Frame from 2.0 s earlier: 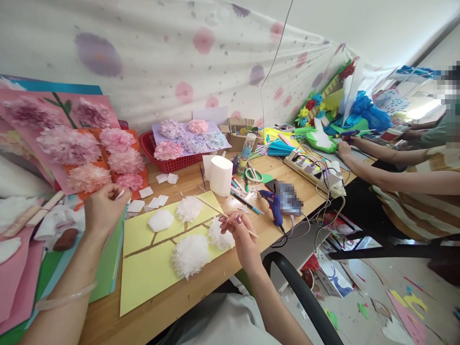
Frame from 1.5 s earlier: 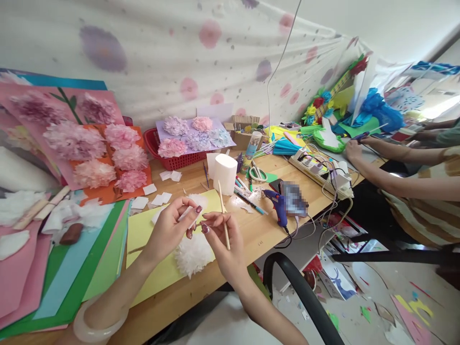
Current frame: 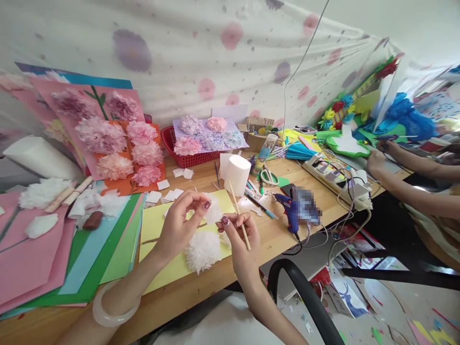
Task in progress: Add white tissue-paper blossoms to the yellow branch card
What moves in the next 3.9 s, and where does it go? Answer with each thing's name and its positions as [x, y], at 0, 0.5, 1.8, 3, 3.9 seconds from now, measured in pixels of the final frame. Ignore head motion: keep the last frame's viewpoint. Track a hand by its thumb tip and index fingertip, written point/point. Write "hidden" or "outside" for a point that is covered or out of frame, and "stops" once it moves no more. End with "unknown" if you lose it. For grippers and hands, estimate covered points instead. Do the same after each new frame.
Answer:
thin wooden stick: [239, 216] [242, 218] [314, 234] [311, 233] [311, 232]
small white tissue piece: [213, 215] [222, 224] hidden hidden hidden
left hand: [213, 205]/[211, 205] [221, 221]/[227, 216] [169, 196]/[170, 196] stops
right hand: [226, 219]/[237, 229] [228, 223]/[239, 234] [309, 226]/[309, 221] [307, 223]/[305, 220] [302, 224]/[304, 222]

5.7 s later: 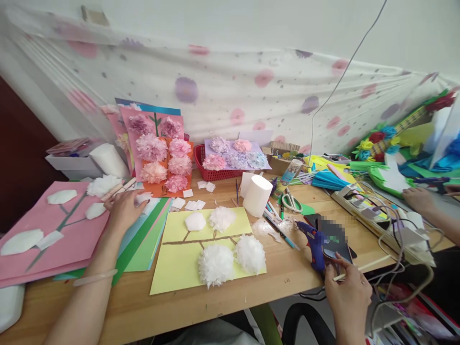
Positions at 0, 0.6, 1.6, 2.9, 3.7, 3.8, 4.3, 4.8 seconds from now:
thin wooden stick: [344, 276] [345, 273] [351, 274] [254, 255] [250, 251] [251, 251] stops
small white tissue piece: hidden [136, 198] [206, 223] [225, 256] [228, 253] stops
right hand: [328, 264]/[331, 259] [329, 264]/[331, 258] [335, 268]/[331, 262] [235, 264]/[239, 273] [232, 258]/[239, 266] [234, 257]/[240, 267] [236, 258]/[241, 265] [235, 252]/[242, 260]

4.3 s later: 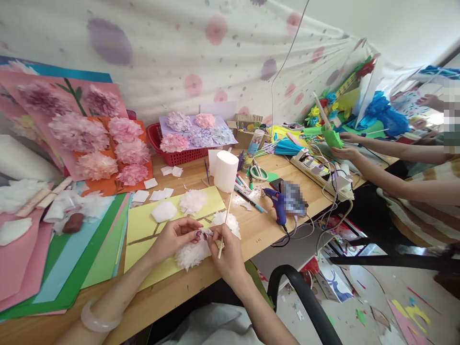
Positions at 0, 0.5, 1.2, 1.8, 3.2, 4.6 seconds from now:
thin wooden stick: [225, 226] [226, 224] [227, 223] [225, 218] [221, 227] [223, 212]
small white tissue piece: [205, 233] [201, 233] [201, 231] [199, 227] [196, 221] [194, 209]
left hand: [203, 234]/[200, 228] [201, 238]/[201, 227] [202, 229]/[199, 228] [199, 226]/[195, 220] [194, 220]/[188, 211] [191, 214]/[190, 209]
right hand: [211, 237]/[216, 242] [209, 232]/[216, 237] [208, 230]/[216, 238] [206, 226]/[210, 235] [209, 240]/[204, 235] [229, 205]/[217, 216]

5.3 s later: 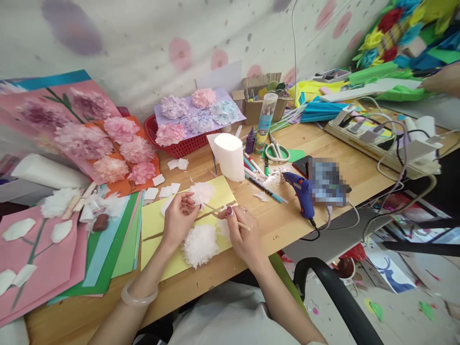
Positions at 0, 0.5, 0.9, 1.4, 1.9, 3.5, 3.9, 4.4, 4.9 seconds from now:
thin wooden stick: [226, 216] [214, 219] [215, 221] [237, 224] [249, 227] [245, 227] [229, 225] [230, 218] [230, 229]
small white tissue piece: hidden hidden hidden hidden hidden [86, 194] [169, 226] [193, 221] [197, 211]
left hand: [198, 206]/[192, 196] [191, 216]/[183, 192] [192, 217]/[183, 191] [194, 216]/[188, 190] [189, 225]/[186, 196] [86, 193]/[91, 193] [164, 229]/[169, 224] [191, 219]/[190, 215] [196, 211]/[195, 206]
right hand: [230, 210]/[221, 219] [217, 214]/[210, 223] [219, 215]/[211, 223] [245, 220]/[232, 225] [256, 223]/[246, 226] [254, 225]/[244, 229] [235, 214]/[229, 227] [240, 209]/[228, 223] [234, 223]/[224, 233]

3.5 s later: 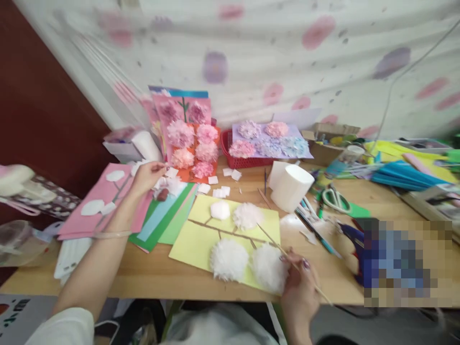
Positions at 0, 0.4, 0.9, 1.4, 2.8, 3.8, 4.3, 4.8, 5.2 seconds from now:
thin wooden stick: [293, 264] [280, 252] [288, 246] [282, 256] [274, 245] hidden hidden [305, 254] [307, 255]
small white tissue piece: [170, 172] [224, 226] [241, 231] [246, 224] hidden hidden hidden hidden hidden
left hand: [171, 172]/[171, 172] [222, 226]/[221, 223] [241, 229]/[240, 225] [246, 224]/[245, 218] [235, 238]/[238, 204] [235, 241]/[238, 208] [233, 239]/[237, 210] [170, 177]/[173, 176] [174, 176]/[177, 169]
right hand: [306, 266]/[290, 265] [293, 244]/[276, 254] [306, 242]/[282, 249] [290, 252]/[272, 257] [275, 236]/[265, 246] unknown

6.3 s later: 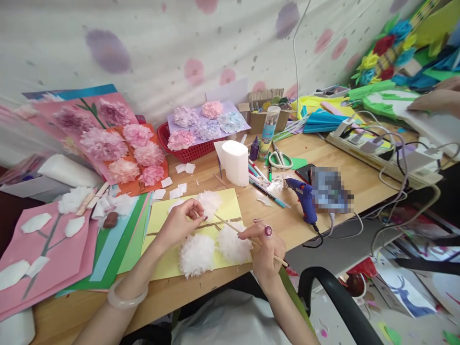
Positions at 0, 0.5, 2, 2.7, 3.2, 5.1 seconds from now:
thin wooden stick: [251, 240] [241, 227] [250, 224] [262, 235] [255, 234] hidden
small white tissue piece: [206, 214] [198, 205] hidden hidden hidden hidden
left hand: [206, 217]/[202, 214] [200, 213]/[199, 199] [198, 228]/[194, 194] [199, 223]/[194, 193] [204, 223]/[199, 191] [202, 220]/[199, 196]
right hand: [265, 228]/[240, 238] [247, 214]/[230, 227] [258, 215]/[246, 222] [268, 220]/[256, 234] [266, 220]/[254, 236] unknown

